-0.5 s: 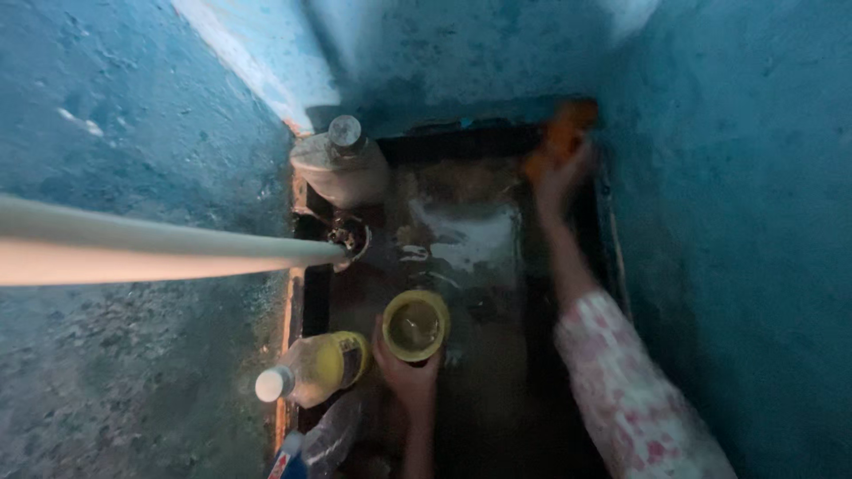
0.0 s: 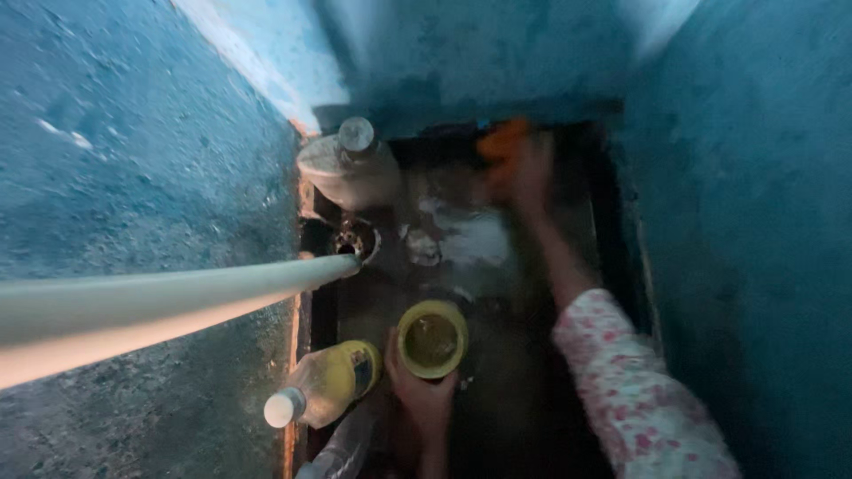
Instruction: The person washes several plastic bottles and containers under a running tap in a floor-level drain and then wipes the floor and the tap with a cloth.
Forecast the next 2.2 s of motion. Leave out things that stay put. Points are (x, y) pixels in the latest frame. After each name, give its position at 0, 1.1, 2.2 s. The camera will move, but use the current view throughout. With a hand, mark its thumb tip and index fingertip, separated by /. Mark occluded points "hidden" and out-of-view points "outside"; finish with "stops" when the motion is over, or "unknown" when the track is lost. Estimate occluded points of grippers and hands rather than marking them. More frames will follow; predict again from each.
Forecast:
orange cloth: (506, 149) (582, 135) (575, 136)
right hand: (519, 134)/(519, 123) (557, 180)/(568, 157) (566, 172)/(575, 161)

